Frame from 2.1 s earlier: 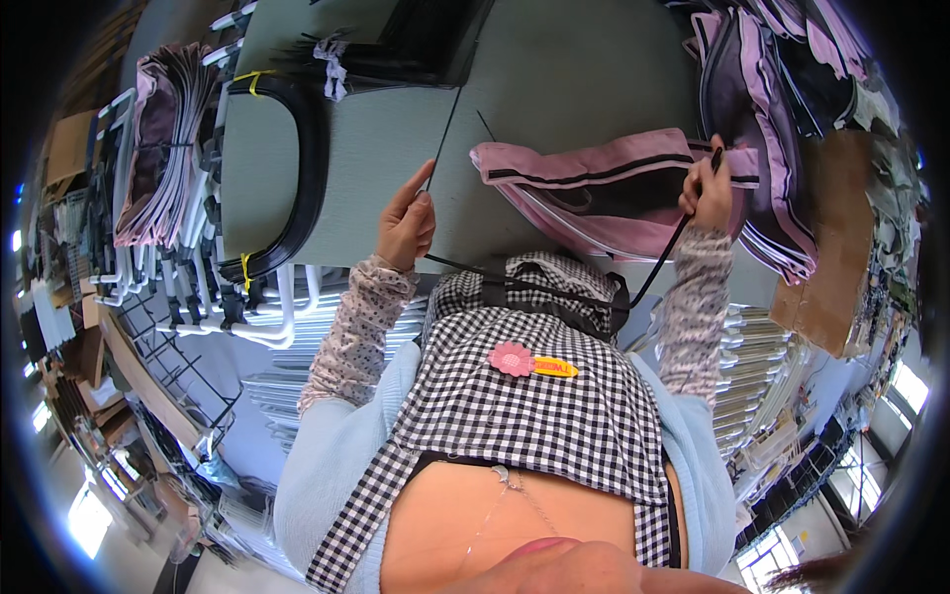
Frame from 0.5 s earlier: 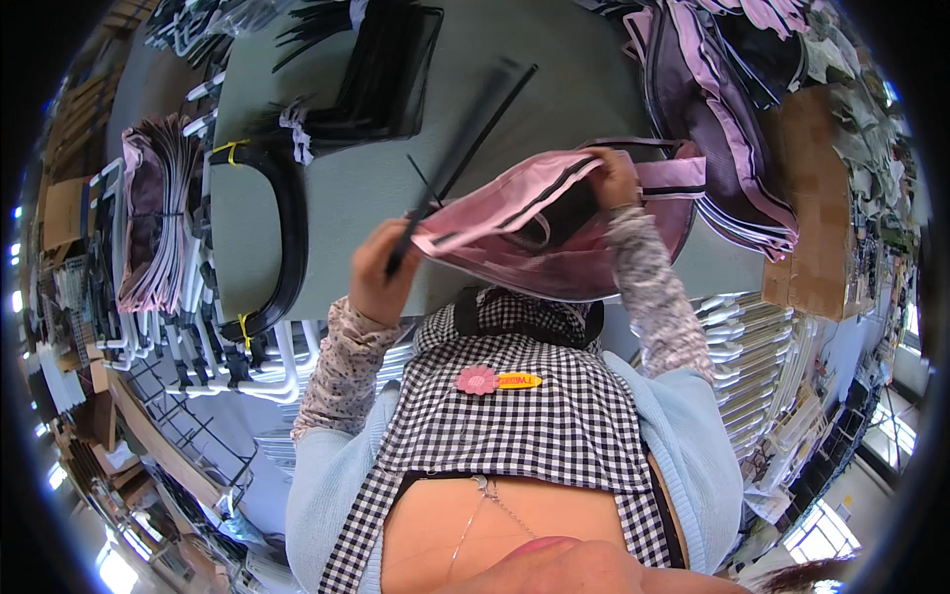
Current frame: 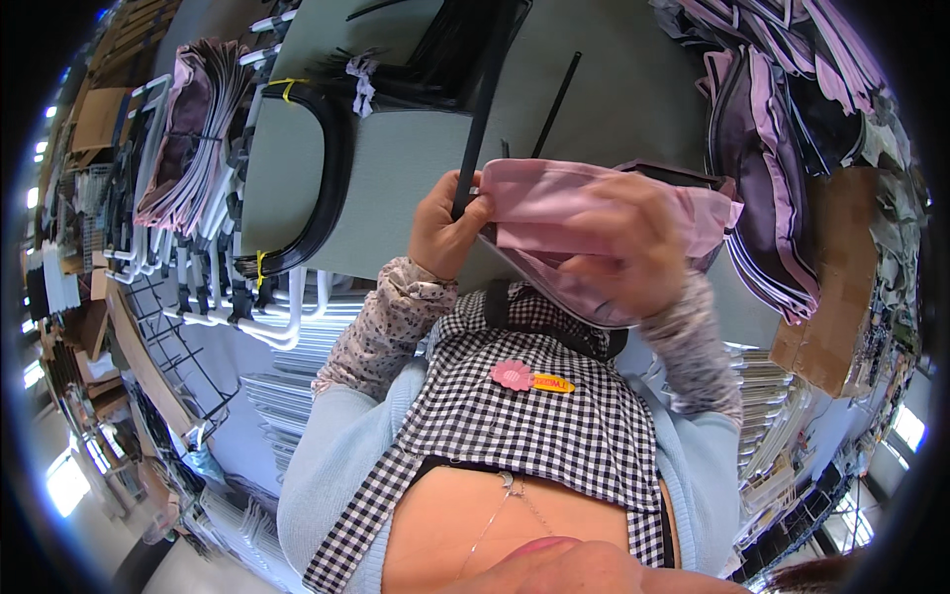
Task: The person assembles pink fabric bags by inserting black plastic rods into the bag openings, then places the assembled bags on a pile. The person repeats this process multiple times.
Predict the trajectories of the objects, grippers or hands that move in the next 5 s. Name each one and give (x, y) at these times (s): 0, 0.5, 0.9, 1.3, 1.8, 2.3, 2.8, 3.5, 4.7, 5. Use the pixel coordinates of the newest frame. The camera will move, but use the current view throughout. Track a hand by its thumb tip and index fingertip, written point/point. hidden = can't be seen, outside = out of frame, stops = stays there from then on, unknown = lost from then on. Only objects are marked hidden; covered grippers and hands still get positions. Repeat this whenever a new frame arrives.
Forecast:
pink fabric bag with black mesh: (594, 230) (628, 248) (640, 257) (632, 259) (611, 235) (607, 218) (651, 246) (639, 228) (537, 244) (544, 243)
black U-shaped rod: (482, 97) (400, 253) (335, 220) (348, 212) (425, 264) (365, 200) (424, 231) hidden hidden hidden
left hand: (487, 195)/(490, 185) (358, 286)/(385, 297) (401, 313)/(377, 313) (413, 322)/(386, 317) (458, 292)/(453, 280) (560, 299)/(546, 287) (471, 270)/(463, 246) (584, 213)/(600, 202) (462, 322)/(453, 268) (497, 325)/(492, 291)
right hand: (575, 247)/(583, 217) (627, 241)/(643, 230) (654, 284)/(657, 263) (641, 287)/(642, 273) (622, 249)/(633, 251) (574, 291)/(598, 287) (711, 269)/(727, 271) (480, 251)/(469, 226) (677, 261)/(688, 223) (609, 289)/(634, 268)

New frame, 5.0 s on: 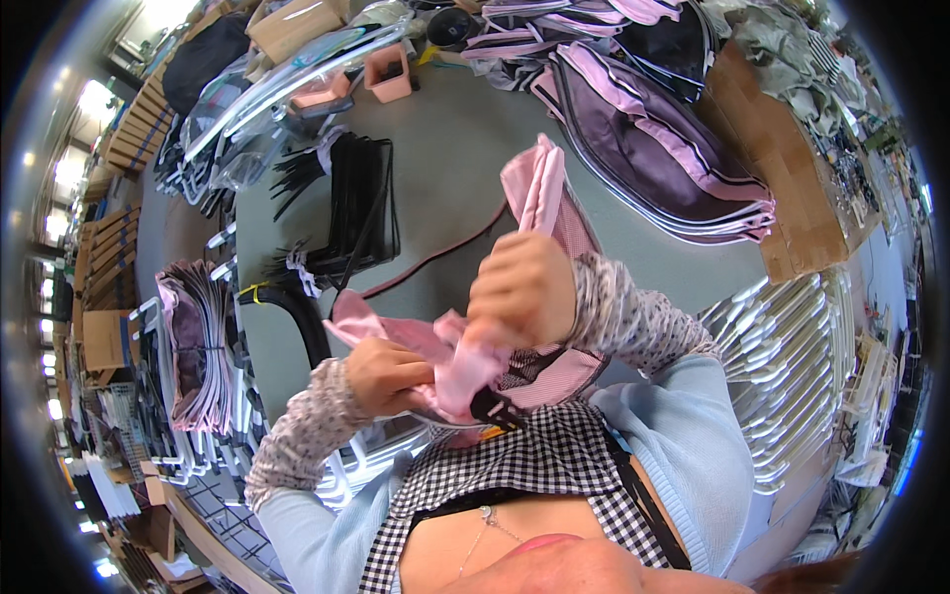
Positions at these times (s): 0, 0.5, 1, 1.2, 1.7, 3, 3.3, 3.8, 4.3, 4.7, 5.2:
pink fabric bag with black mesh: (475, 327) (488, 295) (506, 304) (509, 308) (491, 274) outside outside stops
pink fabric bag with black mesh: (656, 141) (656, 141) (656, 141) (656, 141) (656, 141) (656, 141) (656, 141) (654, 143) (625, 163) (539, 241) (492, 248)
left hand: (436, 404)/(426, 382) (385, 333)/(383, 339) (462, 363)/(429, 367) (491, 434)/(455, 415) (463, 366)/(475, 319) outside outside (537, 244)/(529, 223) (579, 246)/(560, 233) (578, 263)/(575, 240) (518, 278)/(514, 255)
right hand: (468, 341)/(487, 314) (466, 390)/(497, 329) (530, 334)/(541, 310) (581, 349)/(590, 300) (531, 310)/(533, 290) (665, 269)/(670, 257) (668, 269)/(673, 258) (733, 162)/(740, 152) (634, 215)/(633, 209) (605, 270)/(611, 247) (578, 254)/(581, 226)

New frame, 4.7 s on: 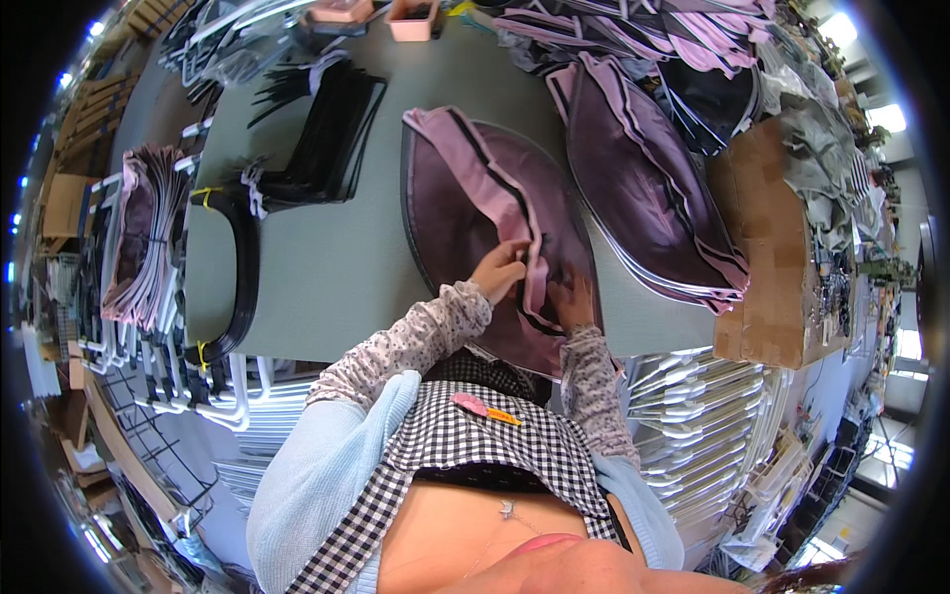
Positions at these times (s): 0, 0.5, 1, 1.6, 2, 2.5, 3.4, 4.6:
pink fabric bag with black mesh: (497, 230) (451, 222) (523, 237) (577, 203) (610, 220) (579, 220) stops
bunch of black U-shaped rods: hidden hidden hidden (337, 136) (337, 136) (347, 116) (346, 130) (441, 266)
pair of black U-shaped rods: hidden hidden hidden (364, 138) (364, 138) (369, 111) (371, 136) (477, 287)
left hand: (524, 270)/(530, 245) (457, 263)/(462, 239) (530, 225)/(494, 205) (563, 238)/(554, 195) (359, 182)/(363, 173) (365, 145)/(335, 139) (352, 142)/(330, 141) (436, 353)/(458, 294)
right hand: (550, 284)/(565, 264) (526, 262)/(540, 235) (494, 344)/(478, 376) (651, 302)/(636, 311) (739, 286)/(733, 296) (699, 318)/(719, 314) (469, 246)/(464, 239) (432, 365)/(435, 359)

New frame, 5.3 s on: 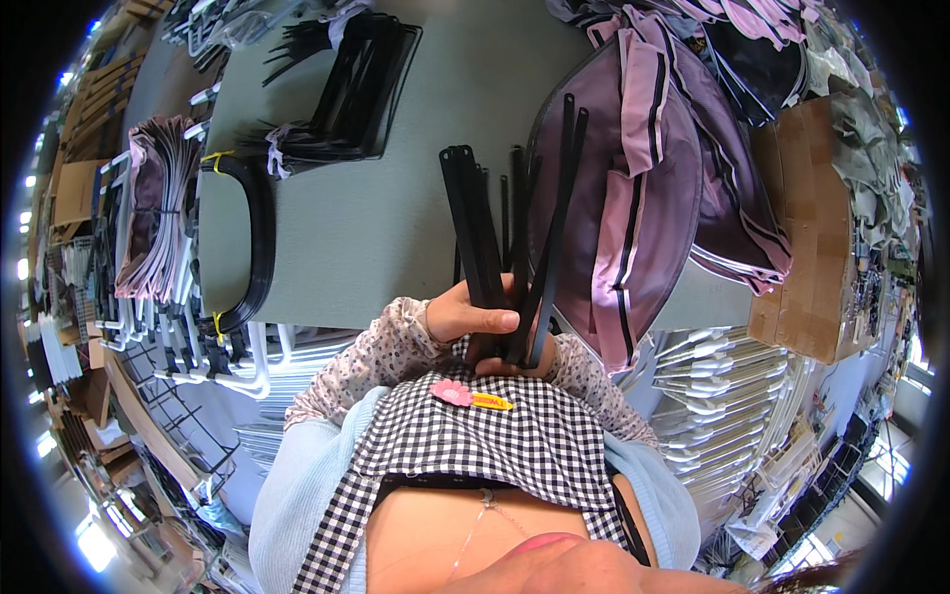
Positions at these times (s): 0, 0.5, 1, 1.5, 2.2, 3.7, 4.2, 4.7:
bunch of black U-shaped rods: (482, 260) (481, 250) (379, 257) (218, 259) (264, 52) (906, 283) (874, 251) (874, 237)
pair of black U-shaped rods: (546, 275) (572, 293) (571, 317) (583, 294) (531, 281) (653, 520) (699, 507) (717, 486)
left hand: (516, 321)/(535, 306) (530, 293)/(534, 292) (359, 203)/(371, 231) (228, 283)/(236, 299) (249, 110)/(246, 111) (898, 312)/(903, 290) (874, 272)/(877, 257) (868, 300)/(880, 293)
right hand: (480, 374)/(468, 321) (526, 338)/(534, 300) (617, 308)/(592, 296) (664, 260)/(630, 237) (608, 249)/(569, 268) (680, 566)/(680, 555) (730, 547)/(729, 536) (752, 516)/(751, 503)

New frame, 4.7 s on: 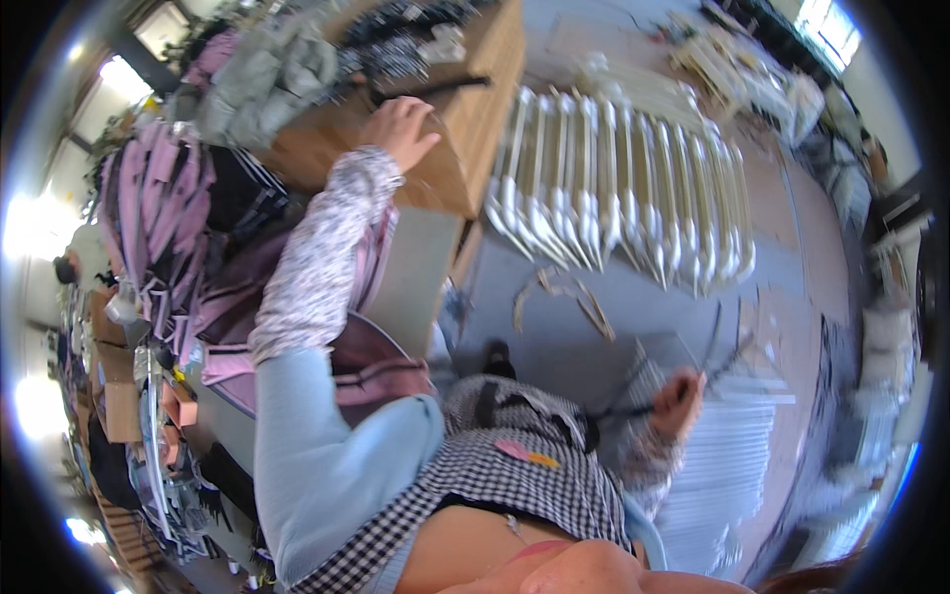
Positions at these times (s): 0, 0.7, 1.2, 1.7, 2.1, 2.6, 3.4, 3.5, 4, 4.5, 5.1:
pink fabric bag with black mesh: (353, 371) (353, 371) (353, 371) (328, 349) (326, 387) (270, 444) (320, 409) (315, 406) (269, 411) (281, 423) (286, 425)
pair of black U-shaped rods: (631, 411) (457, 545) (330, 518) (336, 526) (326, 554) stops
left hand: (433, 142)/(427, 113) (471, 535)/(469, 522) (353, 521)/(351, 525) (337, 540)/(329, 540) (320, 530)/(320, 523) (298, 469)/(294, 449) (336, 427)/(314, 430) (337, 407)/(318, 418) (265, 459)/(262, 450) (305, 538)/(305, 531) (321, 582)/(326, 586)
right hand: (701, 374)/(676, 376) (542, 556)/(542, 578) (322, 458)/(324, 447) (367, 368)/(358, 352) (342, 411)/(341, 391) (334, 467)/(322, 440) (321, 398)/(315, 388) (323, 400)/(319, 386) (282, 321)/(286, 303) (337, 300)/(344, 291) (335, 422)/(345, 416)

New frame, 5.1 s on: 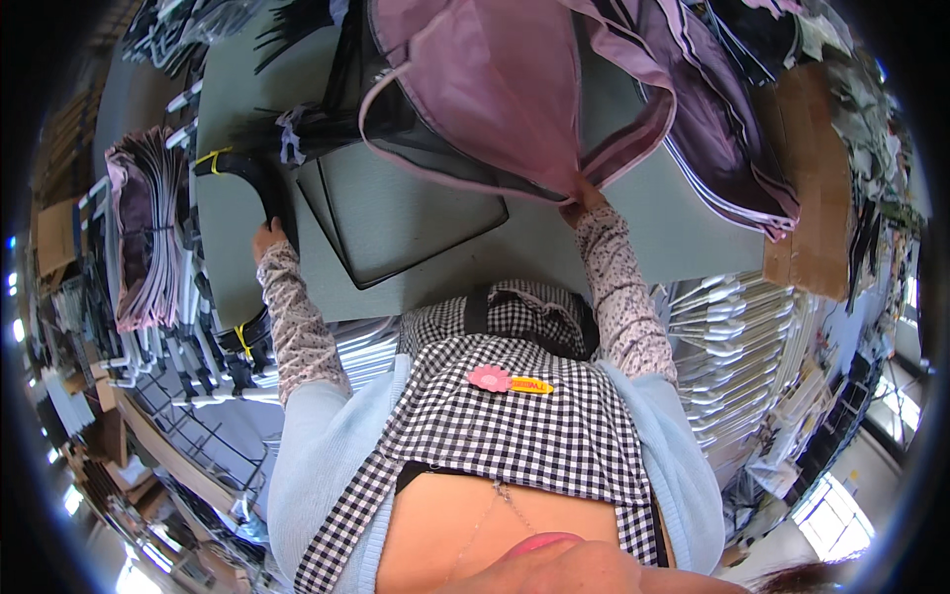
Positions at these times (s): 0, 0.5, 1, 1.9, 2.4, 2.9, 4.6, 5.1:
pink fabric bag with black mesh: (505, 89) (494, 94) (504, 90) (505, 81) (509, 74) (657, 123) (605, 195) (544, 205)
curved black plastic strip: (279, 223) (204, 209) (522, 296) (542, 282) (396, 156) (455, 202) (333, 269) (218, 254)
left hand: (271, 220)/(265, 225) (208, 222)/(207, 216) (529, 315)/(566, 288) (560, 325)/(588, 292) (489, 188)/(486, 167) (515, 212)/(521, 198) (343, 263)/(332, 260) (233, 265)/(232, 260)
right hand: (569, 168)/(565, 171) (547, 180)/(538, 176) (533, 178)/(528, 180) (527, 183)/(527, 181) (524, 228)/(529, 183) (727, 103)/(693, 92) (559, 256)/(574, 238) (554, 280)/(551, 278)

